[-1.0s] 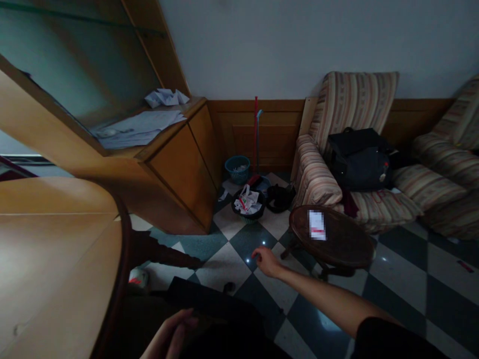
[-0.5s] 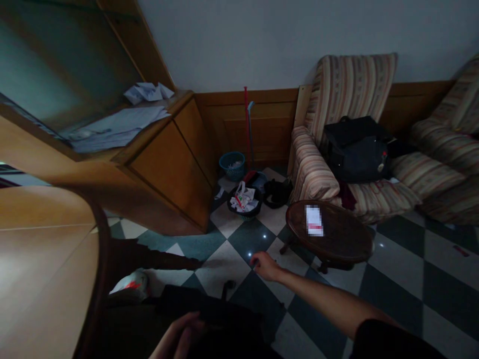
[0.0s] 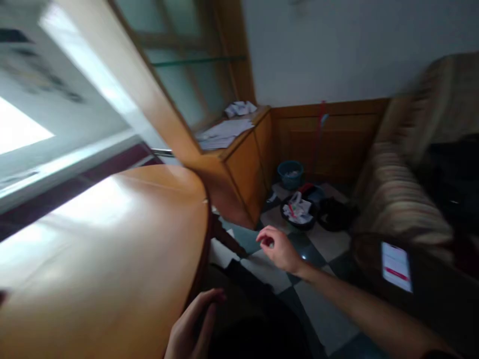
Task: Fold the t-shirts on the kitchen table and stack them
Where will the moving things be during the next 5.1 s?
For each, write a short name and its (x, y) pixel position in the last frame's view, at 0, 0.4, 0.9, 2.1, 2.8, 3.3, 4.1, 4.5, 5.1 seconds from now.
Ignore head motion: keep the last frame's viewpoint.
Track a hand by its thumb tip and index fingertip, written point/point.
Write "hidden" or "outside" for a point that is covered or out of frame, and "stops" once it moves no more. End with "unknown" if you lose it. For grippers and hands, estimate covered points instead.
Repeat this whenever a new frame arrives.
left hand: (199, 312)/(206, 301) outside outside outside outside outside outside outside outside
right hand: (263, 246)/(255, 245) (88, 299)/(82, 300) (35, 304)/(42, 292) (33, 296)/(49, 299) (11, 313)/(15, 311) (65, 275)/(52, 282) (77, 241)/(87, 237) (97, 224)/(100, 221) (108, 223)/(97, 227)

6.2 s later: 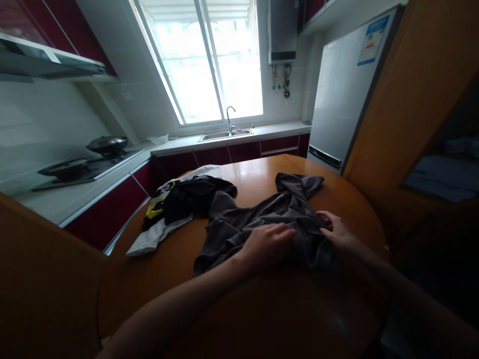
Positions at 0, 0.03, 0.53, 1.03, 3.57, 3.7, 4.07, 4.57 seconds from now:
grey t-shirt with lettering: (269, 219) (279, 228) (266, 237) hidden (255, 219) (257, 215) (254, 217) (251, 220)
left hand: (289, 240)/(294, 235) (277, 230)/(282, 226) (237, 216)/(237, 215) (225, 202)/(224, 199) (226, 172)/(221, 166) (220, 189)/(217, 186) (204, 236)/(206, 233) (174, 241)/(171, 241)
right hand: (320, 229)/(314, 215) (321, 229)/(317, 217) (296, 208)/(295, 194) unknown

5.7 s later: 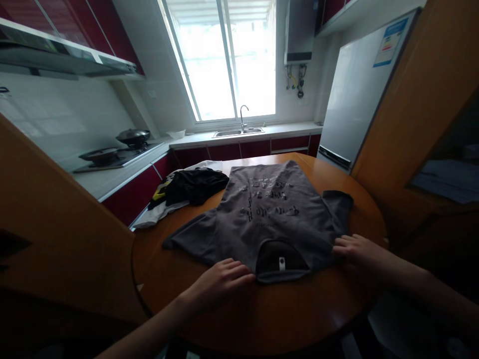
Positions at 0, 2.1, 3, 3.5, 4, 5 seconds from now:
grey t-shirt with lettering: (266, 216) (268, 210) (280, 219) (275, 220) (275, 225) (267, 214)
black t-shirt with yellow print: (191, 186) (191, 186) (191, 186) (191, 186) (191, 186) (179, 176)
left hand: (246, 283)/(253, 279) (248, 267)/(261, 267) (178, 216)/(176, 217) (190, 264)/(200, 251) (186, 267)/(194, 264) (184, 160)/(185, 162)
right hand: (346, 261)/(340, 262) (372, 206)/(374, 207) (311, 204)/(313, 202) (307, 270)/(298, 258) (323, 277)/(327, 280) (291, 190)/(292, 195)

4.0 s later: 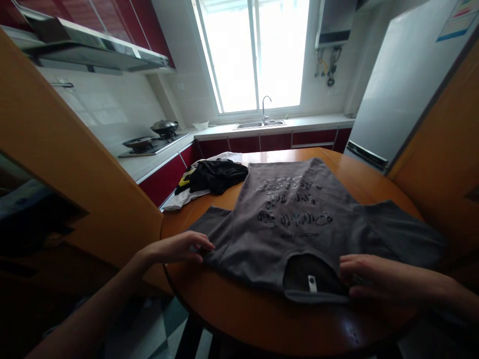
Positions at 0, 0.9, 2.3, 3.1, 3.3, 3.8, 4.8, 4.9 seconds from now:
grey t-shirt with lettering: (294, 221) (286, 209) (287, 214) stops
black t-shirt with yellow print: (215, 176) (202, 163) (207, 173) stops
left hand: (206, 251)/(213, 249) (207, 149)/(208, 151) unknown
right hand: (347, 286)/(351, 289) (315, 187)/(315, 193) (319, 158)/(323, 156) (302, 160)/(305, 156) (298, 171)/(299, 167) (290, 188)/(290, 180) (305, 239)/(301, 221) (308, 238)/(304, 222)

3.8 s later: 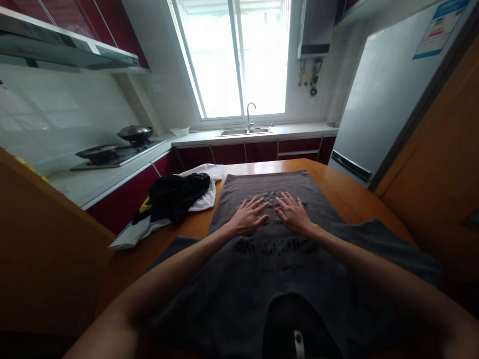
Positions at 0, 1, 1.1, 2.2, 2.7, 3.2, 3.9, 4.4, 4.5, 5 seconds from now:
grey t-shirt with lettering: (275, 244) (275, 244) (275, 244) (275, 244) (275, 244) (275, 244) (281, 245) (282, 254) stops
left hand: (270, 223)/(271, 208) (278, 334)/(289, 291) (279, 335)/(289, 293) outside outside/(280, 355) unknown
right hand: (276, 214)/(276, 202) (295, 290)/(290, 260) (299, 290)/(293, 263) outside/(312, 335) outside/(290, 319) (198, 308)/(195, 274) (198, 308)/(200, 272) (221, 243)/(216, 243) (228, 234)/(222, 240) (231, 255)/(221, 237)

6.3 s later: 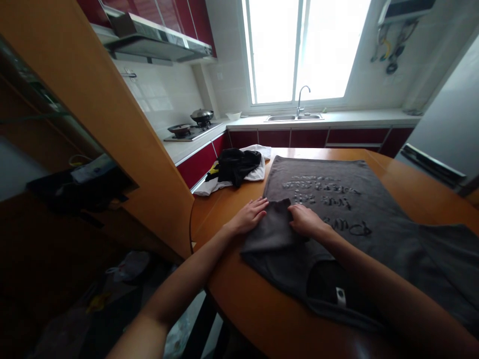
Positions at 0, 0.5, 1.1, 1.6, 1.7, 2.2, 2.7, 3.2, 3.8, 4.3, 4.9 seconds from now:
left hand: (267, 213)/(271, 204) (261, 197)/(262, 200) (273, 218)/(276, 204) (261, 202)/(263, 195) (259, 200)/(262, 196) (261, 200)/(262, 201) (258, 197)/(260, 198) (274, 216)/(274, 203) (276, 235)/(278, 217) (279, 264)/(287, 237) (282, 279)/(298, 254)
right hand: (293, 223)/(287, 215) (287, 216)/(280, 206) (288, 215)/(284, 206) (274, 222)/(281, 207) (274, 222)/(281, 207) unknown

